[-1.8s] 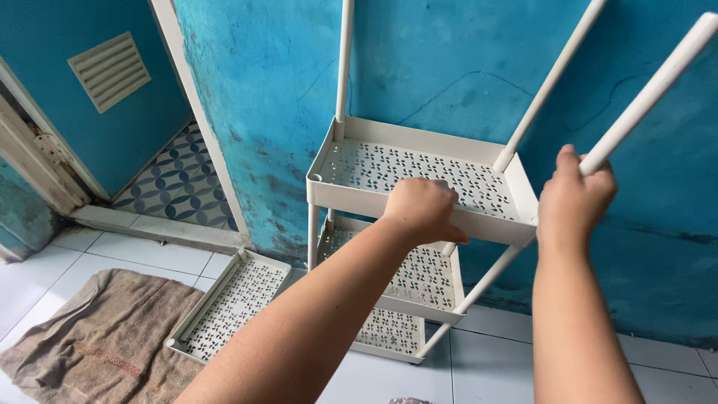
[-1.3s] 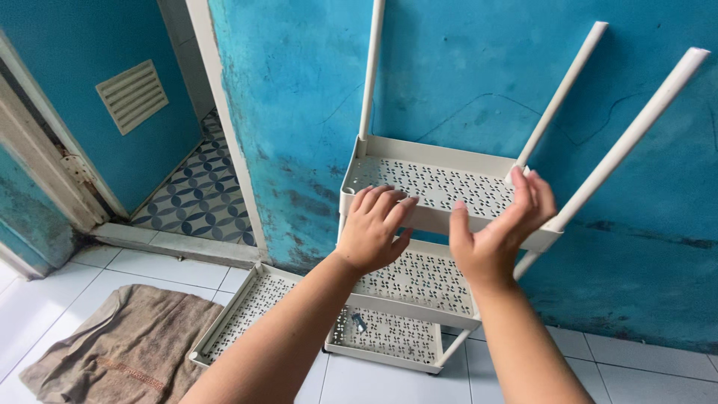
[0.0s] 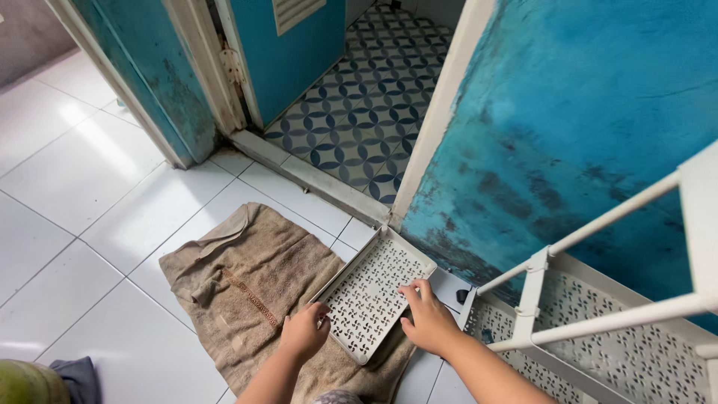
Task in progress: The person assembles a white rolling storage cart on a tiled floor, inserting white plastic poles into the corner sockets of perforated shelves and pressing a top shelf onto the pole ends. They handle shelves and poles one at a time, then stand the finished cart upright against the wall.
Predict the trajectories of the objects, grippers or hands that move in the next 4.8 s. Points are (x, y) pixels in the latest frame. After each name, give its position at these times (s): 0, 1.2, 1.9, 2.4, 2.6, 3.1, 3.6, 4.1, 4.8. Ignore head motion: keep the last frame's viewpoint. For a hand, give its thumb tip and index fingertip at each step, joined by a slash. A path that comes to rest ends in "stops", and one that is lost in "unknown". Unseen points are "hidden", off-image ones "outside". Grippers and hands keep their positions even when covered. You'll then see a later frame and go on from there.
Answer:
white rolling cart with perforated shelves: (611, 331) (611, 331) (611, 331) (611, 331) (611, 331) (611, 331) (611, 331) (611, 331) (636, 333)
white plastic pole: (350, 269) (356, 267) (369, 278) (371, 276) (368, 280) (363, 232) (533, 194) outside outside
left hand: (327, 322)/(326, 312) (316, 338)/(323, 302) (314, 340)/(319, 306) (327, 338)/(326, 300) (343, 306)/(337, 292) (373, 240)/(372, 236) (463, 200)/(509, 191) (657, 285)/(607, 213) outside/(700, 216)
right hand: (404, 320)/(401, 288) (356, 319)/(344, 309) (353, 322)/(361, 315) (378, 311)/(378, 309) (374, 310)/(372, 306) (372, 279)/(374, 270) (534, 232)/(509, 225) outside outside

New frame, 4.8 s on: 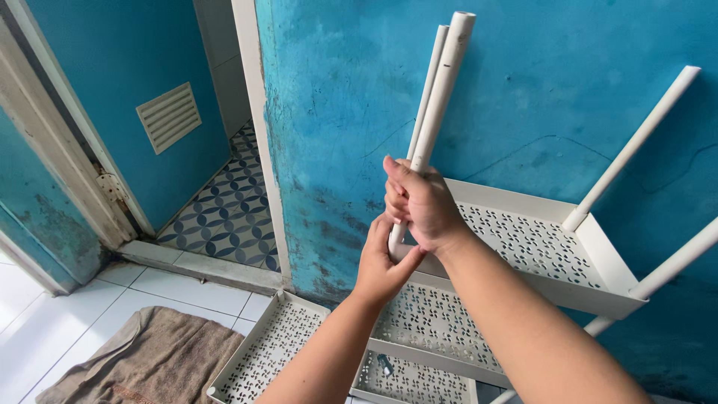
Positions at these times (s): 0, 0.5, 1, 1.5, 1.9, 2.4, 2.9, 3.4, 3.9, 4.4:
white rolling cart with perforated shelves: (460, 309) (451, 307) (441, 313) (443, 319) (445, 316) (437, 317) (437, 313) (431, 317) (450, 312) (431, 312)
white plastic pole: (431, 129) (438, 134) (419, 134) (398, 155) (410, 144) (418, 145) (416, 144) (418, 146) (424, 140) (422, 140)
left hand: (422, 249)/(403, 215) (420, 253)/(402, 218) (413, 259)/(391, 219) (411, 275)/(385, 224) (422, 270)/(395, 218) (425, 266)/(396, 213) (427, 266)/(397, 210) stops
right hand: (390, 158)/(408, 189) (398, 162)/(415, 191) (376, 176)/(398, 203) (359, 191)/(378, 206) (374, 160)/(403, 184) (381, 158)/(400, 186) (380, 159)/(411, 186) (391, 148)/(402, 179) (393, 168)/(414, 187) (389, 157)/(403, 183)

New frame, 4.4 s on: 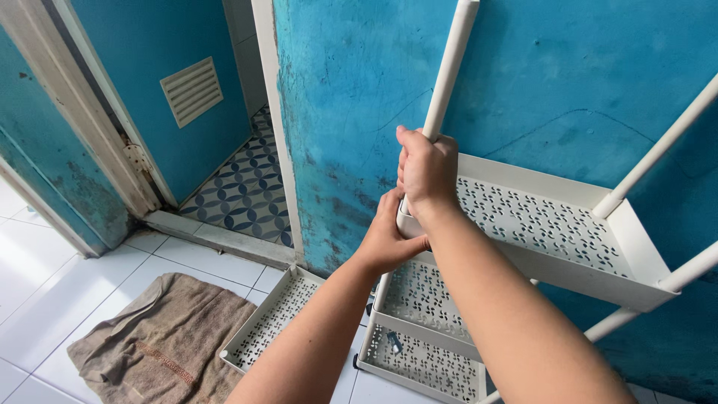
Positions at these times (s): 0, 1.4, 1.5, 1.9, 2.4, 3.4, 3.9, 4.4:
white rolling cart with perforated shelves: (443, 297) (466, 300) (462, 300) (450, 297) (484, 308) stops
white plastic pole: (438, 110) (442, 109) (443, 106) (440, 104) (448, 224) stops
white perforated shelf tray: (275, 320) (275, 320) (275, 320) (275, 320) (275, 320) (293, 333) (300, 340) (305, 345)
left hand: (439, 242)/(413, 185) (444, 241)/(412, 185) (445, 242)/(414, 184) (443, 239)/(413, 183) (375, 258)/(351, 219) (226, 346)/(211, 349) (239, 368)/(226, 378) (257, 387)/(252, 399)
right hand: (403, 130)/(416, 157) (407, 116)/(428, 150) (405, 108)/(432, 142) (407, 116)/(419, 131) (354, 229)/(373, 183) (335, 322)/(343, 309) (350, 314)/(358, 299) (355, 324)/(362, 296)

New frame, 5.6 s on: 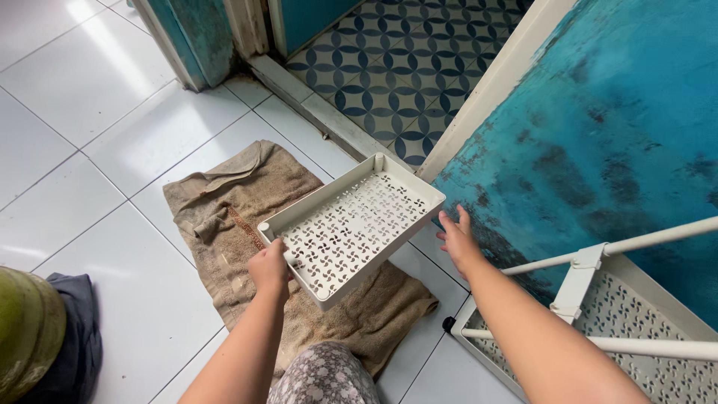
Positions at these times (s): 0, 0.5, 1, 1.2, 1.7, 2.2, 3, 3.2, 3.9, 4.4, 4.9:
white perforated shelf tray: (353, 228) (355, 179) (595, 33) hidden hidden hidden hidden hidden hidden hidden hidden
left hand: (281, 238)/(288, 248) (242, 200)/(250, 198) (164, 31)/(239, 21) outside unknown
right hand: (442, 214)/(458, 206) (506, 123)/(488, 119) unknown

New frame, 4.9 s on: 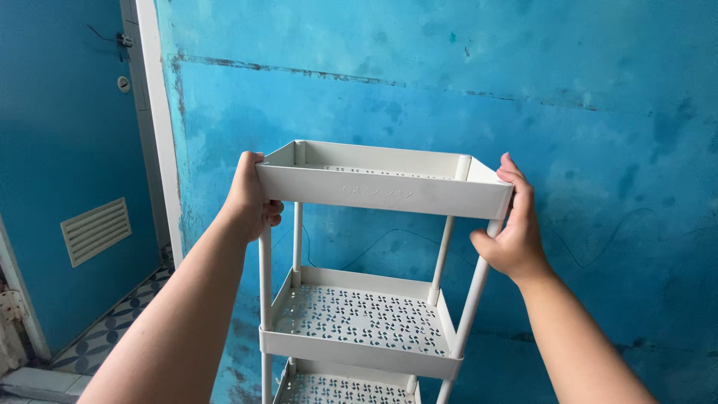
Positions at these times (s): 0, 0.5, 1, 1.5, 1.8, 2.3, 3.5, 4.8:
white rolling cart with perforated shelves: (361, 337) (361, 337) (361, 337) (361, 337) (362, 333) (347, 340) (322, 390) (337, 361)
white perforated shelf tray: (381, 180) (382, 181) (385, 184) (388, 186) (385, 187) (373, 187) (336, 193) (321, 181)
left hand: (260, 156)/(271, 184) (259, 155)/(273, 185) (266, 149)/(276, 185) (269, 157)/(273, 192) (263, 159)/(271, 191) (236, 153)/(226, 172) (348, 214)/(300, 217) (423, 221)/(402, 197)
right hand: (478, 229)/(501, 170) (481, 231)/(500, 182) (481, 216)/(504, 190) (476, 217)/(504, 195) (476, 219)/(504, 195) (457, 227)/(475, 193) (474, 158)/(419, 209) (454, 188)/(438, 192)

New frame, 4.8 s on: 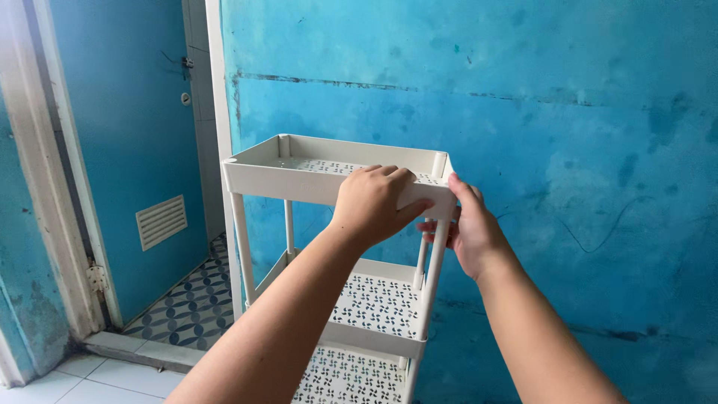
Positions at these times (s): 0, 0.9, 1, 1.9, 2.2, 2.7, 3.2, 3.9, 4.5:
white rolling cart with perforated shelves: (353, 320) (362, 323) (361, 323) (356, 319) (349, 315) (345, 307) (335, 305) (325, 312) (327, 322)
white perforated shelf tray: (342, 172) (378, 182) (378, 182) (368, 177) (373, 177) (370, 174) (364, 177) stops
left hand: (427, 205)/(410, 185) (246, 159)/(307, 205) (272, 158)/(317, 206) (306, 176)/(306, 223) (260, 177)/(275, 180) (291, 146)/(297, 181) (288, 153)/(294, 185) (282, 149)/(292, 184) (310, 164)/(287, 180)
right hand: (455, 178)/(446, 183) (497, 169)/(480, 188) (497, 167)/(480, 188) (380, 142)/(388, 130) (297, 166)/(305, 134) (322, 196)/(301, 168) (309, 196)/(299, 175) (331, 223)/(325, 181) (312, 233)/(315, 181)

